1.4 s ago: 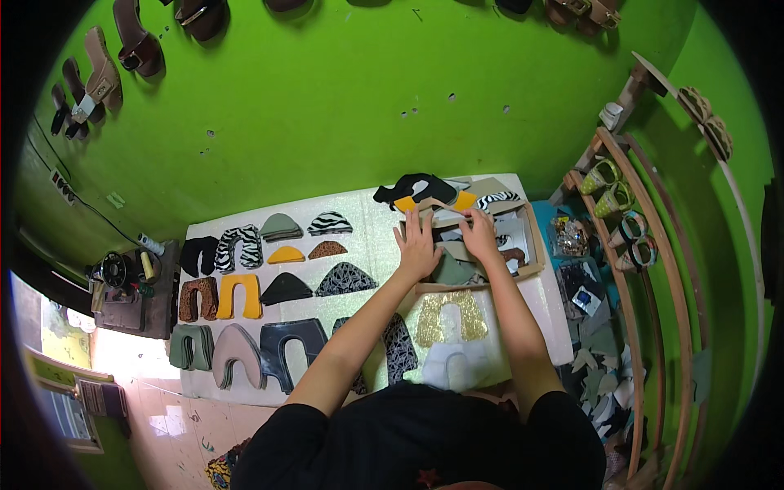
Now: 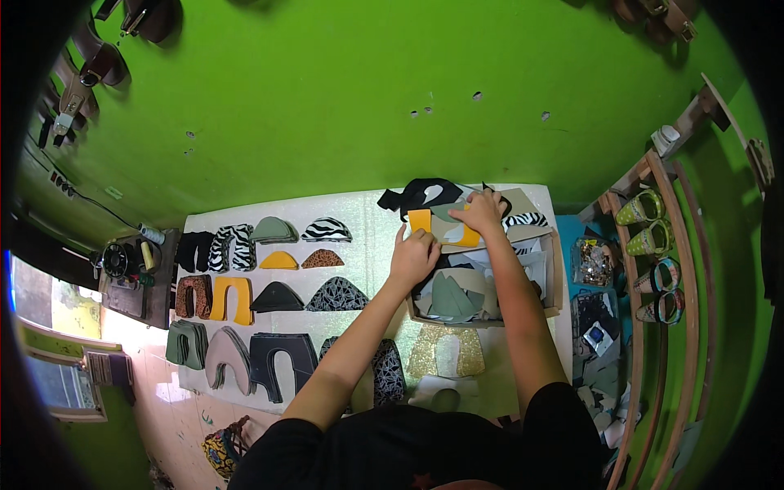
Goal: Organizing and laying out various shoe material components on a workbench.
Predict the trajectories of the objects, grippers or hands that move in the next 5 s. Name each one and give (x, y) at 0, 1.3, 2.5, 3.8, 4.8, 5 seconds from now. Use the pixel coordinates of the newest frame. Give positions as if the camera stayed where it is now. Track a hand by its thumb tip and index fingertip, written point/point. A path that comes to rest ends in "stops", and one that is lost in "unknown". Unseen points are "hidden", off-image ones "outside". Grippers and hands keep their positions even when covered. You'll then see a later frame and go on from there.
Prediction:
green half-round piece: (450, 295) (416, 256) (400, 264) (352, 308) (317, 313) (320, 314)
left hand: (438, 245)/(432, 245) (422, 275)/(417, 245) (401, 260)/(408, 249) (329, 298)/(342, 284) (304, 301)/(321, 295) (310, 310)/(324, 294)
right hand: (460, 208)/(472, 199) (450, 282)/(457, 274) (436, 292)/(445, 284) (371, 302)/(377, 293) (337, 304)/(345, 299) (337, 306)/(347, 301)

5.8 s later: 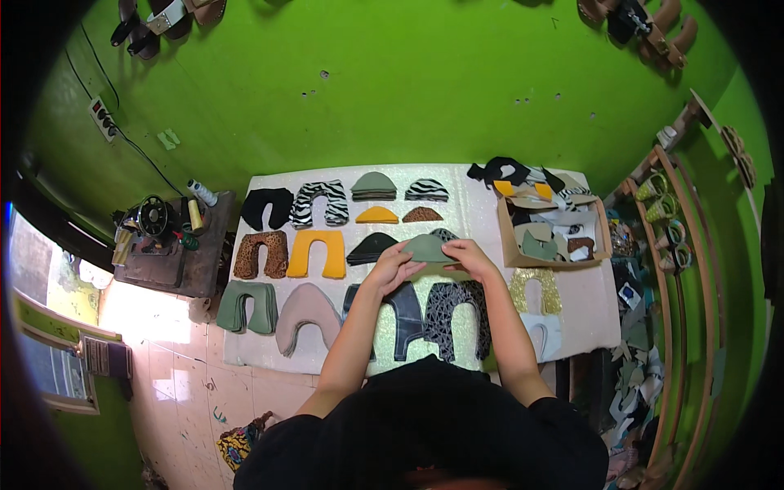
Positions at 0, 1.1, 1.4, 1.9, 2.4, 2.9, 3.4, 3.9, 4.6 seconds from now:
green half-round piece: (428, 249) (372, 183) stops
left hand: (412, 253)/(421, 241) (360, 191)/(356, 184) (360, 192)/(361, 188) (400, 212)/(397, 200) (501, 259)/(505, 236) (520, 274)/(528, 253) (532, 268)/(529, 256) (532, 240)/(534, 233) (533, 243)/(535, 238)
right hand: (443, 246)/(438, 250) (388, 188)/(393, 185) (389, 190)/(391, 186) (443, 254)/(443, 249) (550, 235)/(552, 232) (568, 219)/(579, 204) (559, 251)/(561, 248) (560, 221)/(564, 212) (559, 209)/(565, 207)

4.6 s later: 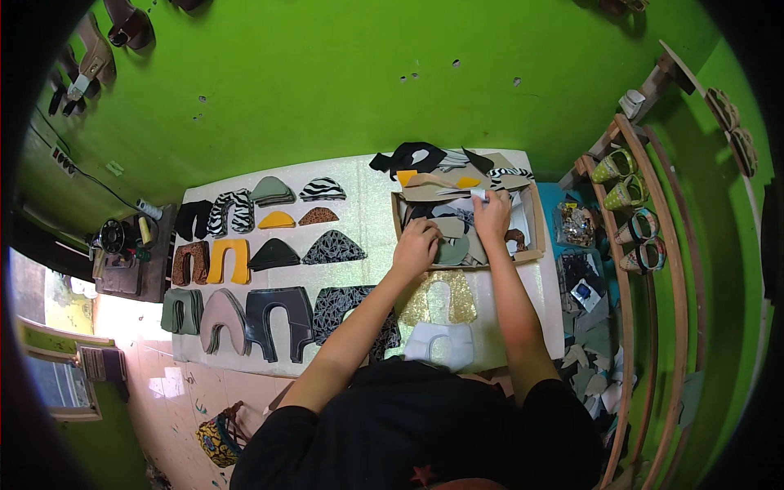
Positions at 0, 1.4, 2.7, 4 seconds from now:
white U-shaped piece: (480, 197) (398, 294) (372, 308) (419, 329)
left hand: (436, 241)/(438, 236) (391, 298)/(390, 270) (375, 312)/(353, 286) (406, 338)/(420, 330)
right hand: (476, 199)/(485, 196) (414, 298)/(417, 278) (410, 294)/(402, 301) (447, 307)/(447, 299)

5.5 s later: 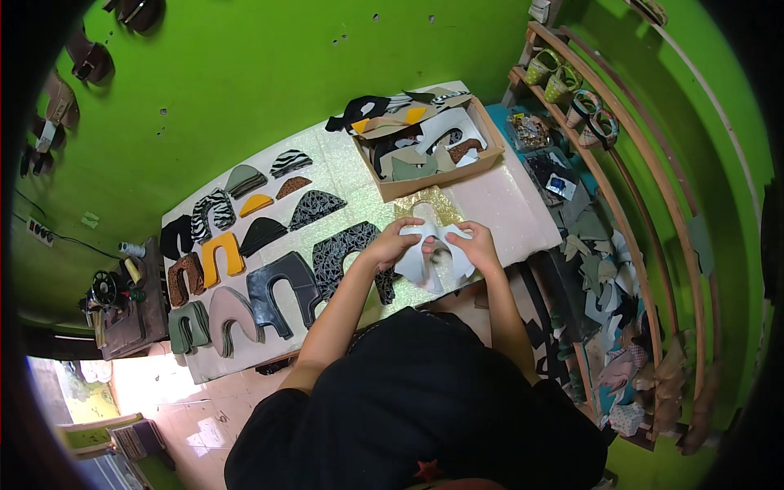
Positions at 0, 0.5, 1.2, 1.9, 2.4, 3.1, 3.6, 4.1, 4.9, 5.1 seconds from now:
white U-shaped piece: (434, 244) (447, 256) (442, 255) stops
black U-shaped fabric piece: hidden hidden hidden (384, 147) (384, 147) (387, 146) (395, 150) (388, 150) (354, 138) (359, 144)
left hand: (424, 237)/(429, 225) (423, 266)/(422, 257) (411, 256)/(406, 245) (412, 206)/(411, 177) (412, 207)/(412, 179) (391, 160)/(396, 151) (390, 165)/(387, 160) (395, 163)/(383, 166) (376, 167)/(364, 136) (365, 154)/(364, 142)
right hand: (449, 234)/(454, 226) (465, 247)/(476, 235) (468, 250)/(476, 241) (455, 179)/(458, 173) (440, 111)/(449, 100) (444, 135)/(453, 129) (432, 133)/(432, 123) (390, 116)/(391, 105) (361, 127)/(359, 123) (355, 110)/(355, 104)

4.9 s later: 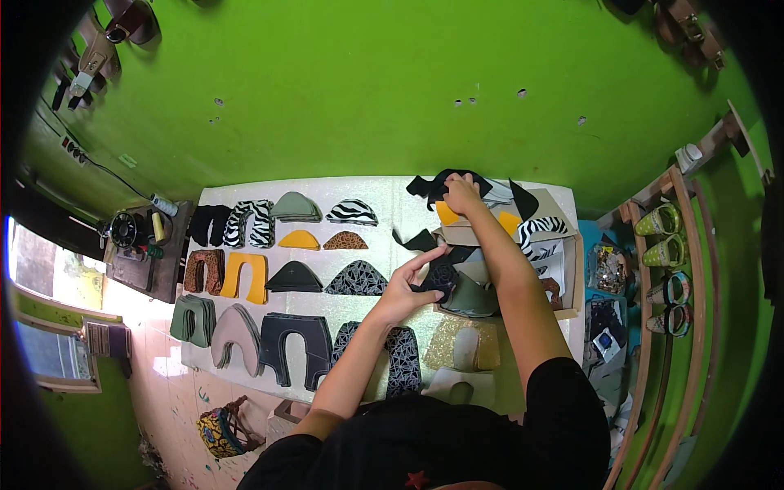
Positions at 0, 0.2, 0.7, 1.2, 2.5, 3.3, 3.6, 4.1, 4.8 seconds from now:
black U-shaped fabric piece: (434, 266) (435, 273) (420, 294) (415, 290) (420, 291) (426, 299) (441, 325) (433, 315) (414, 320)
black U-shaped fabric piece: (431, 186) (440, 186) (497, 219) (512, 307) (453, 360) (448, 330) (443, 338) (434, 326) (414, 331)
left hand: (443, 297)/(446, 251) (437, 276)/(444, 254) (426, 286)/(420, 261) (435, 301)/(430, 263) (405, 297)/(405, 259) (386, 308)/(383, 270) (396, 313)/(386, 270) (392, 314)/(382, 269) (389, 337)/(388, 274)
right hand: (448, 197)/(447, 189) (450, 181)/(452, 173) (509, 187)/(506, 188) (516, 253)/(529, 258) (453, 304)/(452, 289) (452, 303)/(450, 276) (449, 307)/(445, 286) (453, 307)/(461, 299) (438, 314)/(445, 307)

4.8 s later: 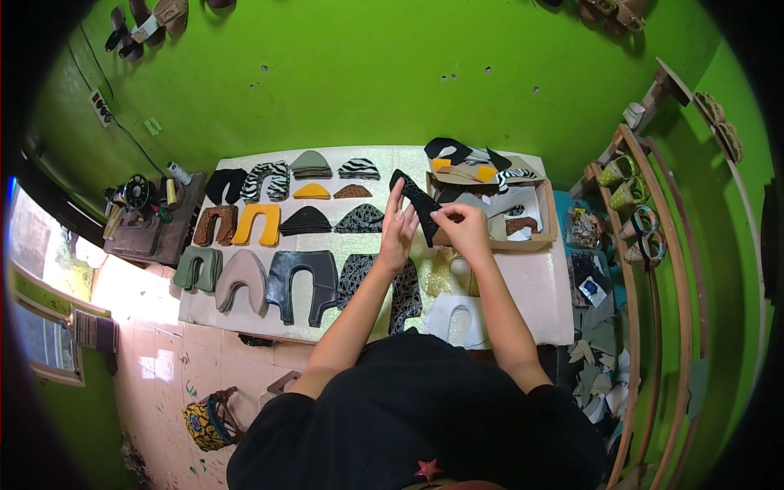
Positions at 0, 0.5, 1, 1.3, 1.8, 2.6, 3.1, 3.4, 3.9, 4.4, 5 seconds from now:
black U-shaped fabric piece: (419, 202) (434, 203) (423, 232) (361, 235) (284, 239) (248, 233) (226, 207) (228, 187) (234, 185) (233, 186) (227, 182)
black U-shaped fabric piece: (420, 203) (435, 204) (423, 232) (361, 235) (284, 239) (248, 233) (226, 207) (228, 187) (234, 185) (233, 186) (227, 182)
left hand: (400, 211)/(396, 182) (406, 213)/(405, 185) (386, 214)/(391, 205) (342, 219)/(366, 221) (270, 245)/(277, 233) (234, 239)/(238, 230) (213, 205)/(218, 197) (216, 198)/(216, 199) (218, 184)/(216, 177) (219, 188)/(220, 181) (222, 192)/(218, 178)
right hand: (436, 214)/(441, 214) (454, 203)/(452, 199) (431, 204)/(429, 202) (365, 212)/(362, 210) (307, 217)/(308, 219) (271, 214)/(273, 214) (243, 201)/(245, 205) (244, 181)/(250, 179) (248, 176)/(255, 170) (250, 178)/(252, 171) (236, 182)/(242, 177)

